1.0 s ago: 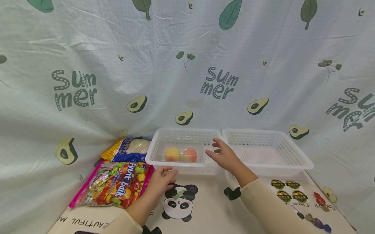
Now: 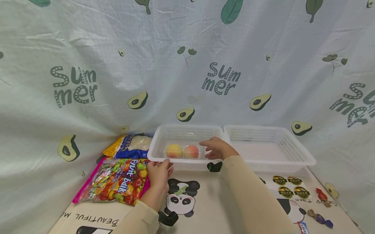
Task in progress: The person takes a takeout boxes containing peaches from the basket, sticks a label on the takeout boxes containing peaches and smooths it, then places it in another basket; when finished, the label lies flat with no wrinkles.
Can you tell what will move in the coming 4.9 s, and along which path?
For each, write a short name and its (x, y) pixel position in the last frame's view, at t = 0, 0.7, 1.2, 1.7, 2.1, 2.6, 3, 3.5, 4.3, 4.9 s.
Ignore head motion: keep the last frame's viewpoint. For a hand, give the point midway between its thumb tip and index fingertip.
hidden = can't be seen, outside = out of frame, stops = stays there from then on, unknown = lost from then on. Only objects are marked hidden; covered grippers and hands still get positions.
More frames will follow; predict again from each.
clear plastic takeout box with two peaches: (184, 148) (183, 148) (184, 146) (188, 140) (195, 142) (197, 162) (200, 178) (202, 190) (203, 192) (204, 192)
left hand: (161, 158) (159, 157) (159, 158) (159, 158) (159, 158) (159, 158) (159, 159) (159, 158) (159, 158) (166, 171)
right hand: (202, 143) (199, 150) (201, 143) (209, 137) (219, 143) (225, 163) (231, 180) (231, 195) (231, 197) (246, 188)

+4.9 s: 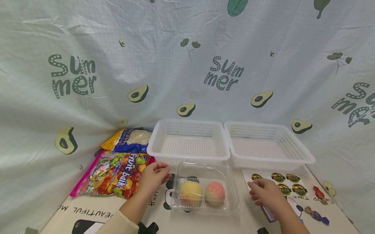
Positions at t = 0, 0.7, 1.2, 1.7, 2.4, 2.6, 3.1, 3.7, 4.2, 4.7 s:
black and gold oval label sticker: (257, 177) (257, 177) hidden hidden (256, 178) (252, 178) (222, 177) (212, 173) (208, 178) (207, 180)
left hand: (167, 166) (181, 180) (185, 186) (185, 186) (185, 185) (185, 184) (199, 180) (202, 173) (199, 177) (197, 180)
right hand: (246, 184) (260, 176) unknown

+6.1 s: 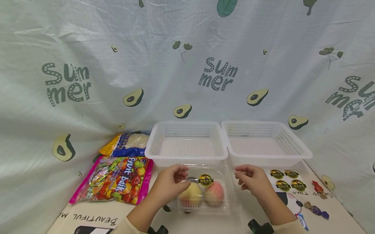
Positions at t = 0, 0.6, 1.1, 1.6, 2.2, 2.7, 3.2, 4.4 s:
clear plastic takeout box with two peaches: (203, 189) (203, 189) (203, 189) (203, 188) (203, 194) (217, 163) (234, 140) (255, 139)
black and gold oval label sticker: (206, 180) (206, 180) (206, 180) (205, 180) (207, 187) (221, 155) (237, 132) (257, 134)
left hand: (187, 175) (173, 173) (175, 181) (176, 186) (175, 189) (186, 158) (207, 138) (236, 136)
right hand: (233, 171) (264, 161) (266, 155) stops

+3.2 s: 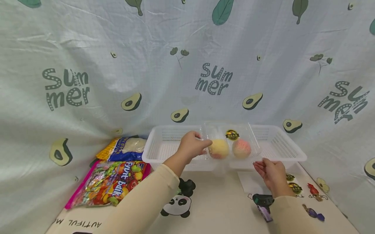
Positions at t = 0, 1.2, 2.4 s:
clear plastic takeout box with two peaches: (230, 142) (250, 142) (255, 146)
black and gold oval label sticker: (233, 135) (253, 137) (253, 140)
left hand: (204, 141) (232, 140) (238, 142)

